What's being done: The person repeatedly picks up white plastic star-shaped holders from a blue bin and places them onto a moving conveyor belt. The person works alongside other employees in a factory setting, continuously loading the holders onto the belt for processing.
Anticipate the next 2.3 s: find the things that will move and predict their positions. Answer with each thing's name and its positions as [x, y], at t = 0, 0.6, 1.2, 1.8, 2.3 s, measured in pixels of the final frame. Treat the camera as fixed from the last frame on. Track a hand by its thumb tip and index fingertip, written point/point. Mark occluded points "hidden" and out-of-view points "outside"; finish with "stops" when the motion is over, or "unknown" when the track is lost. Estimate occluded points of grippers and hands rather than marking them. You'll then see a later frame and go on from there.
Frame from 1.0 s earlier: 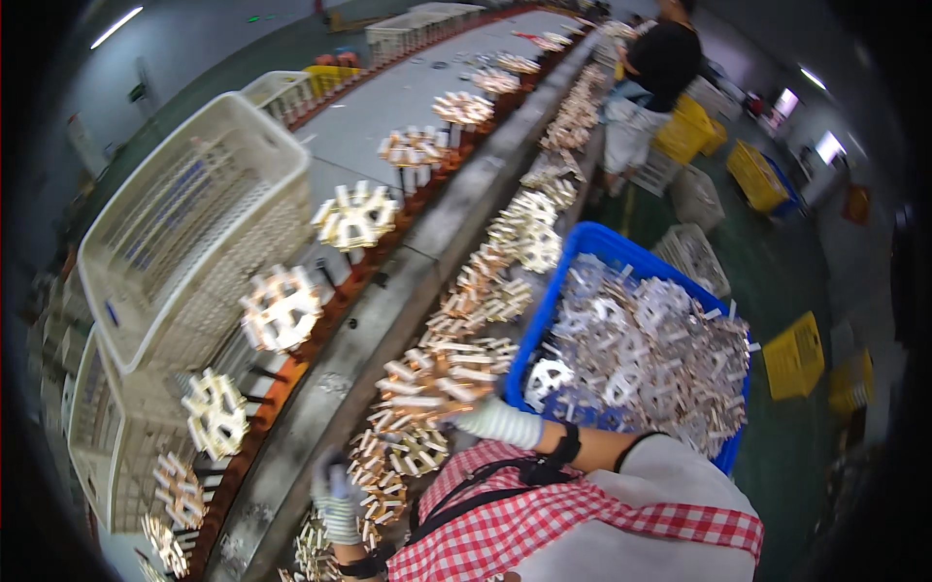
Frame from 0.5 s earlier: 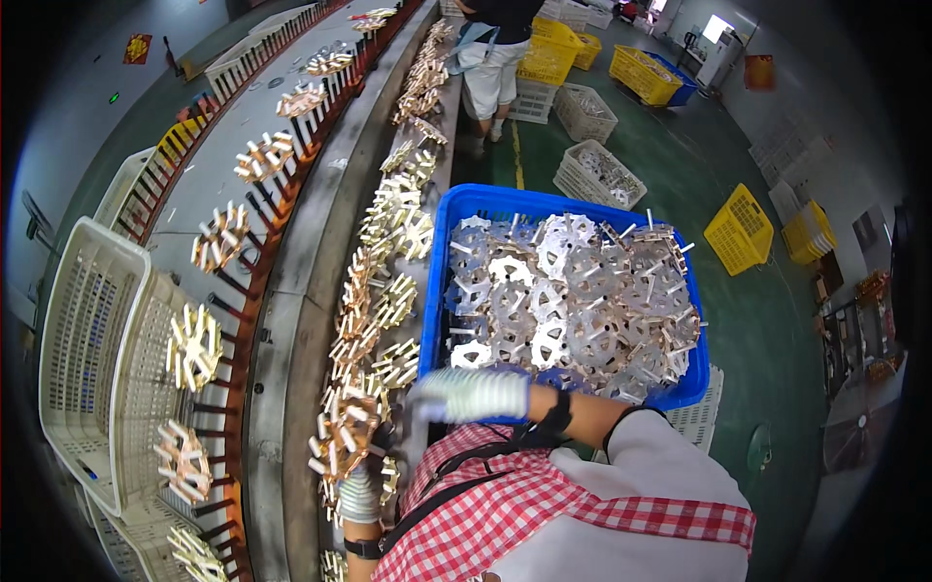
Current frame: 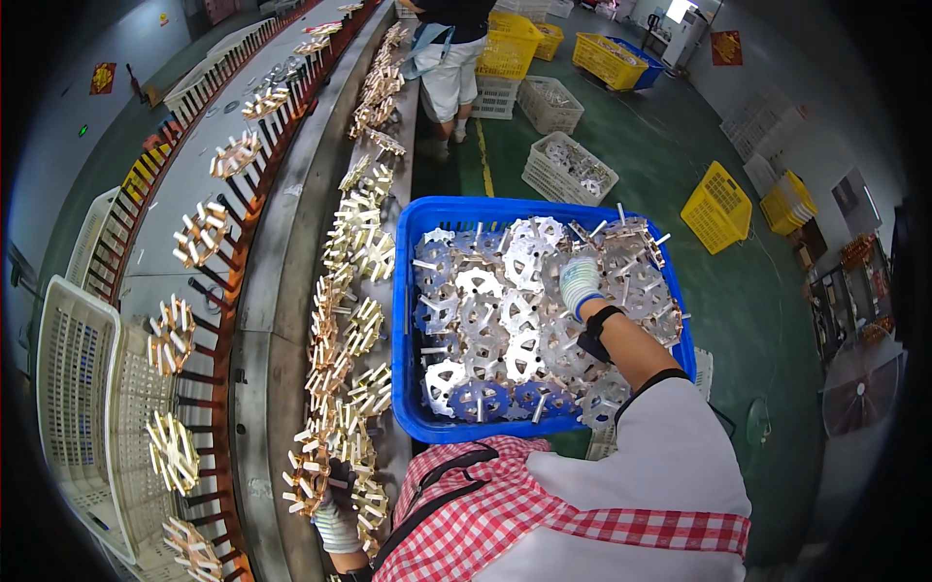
copper-colored star holders with white pegs: [307, 477] [295, 483] [301, 478] [292, 481] [282, 482]
bunch of shiny star holders with white pegs: hidden [631, 240] [500, 241] [357, 440] [360, 433]
right hand: [569, 274]/[569, 269] [628, 276]/[633, 267] [532, 252]/[517, 218] [371, 450]/[336, 428] [372, 433]/[357, 420]

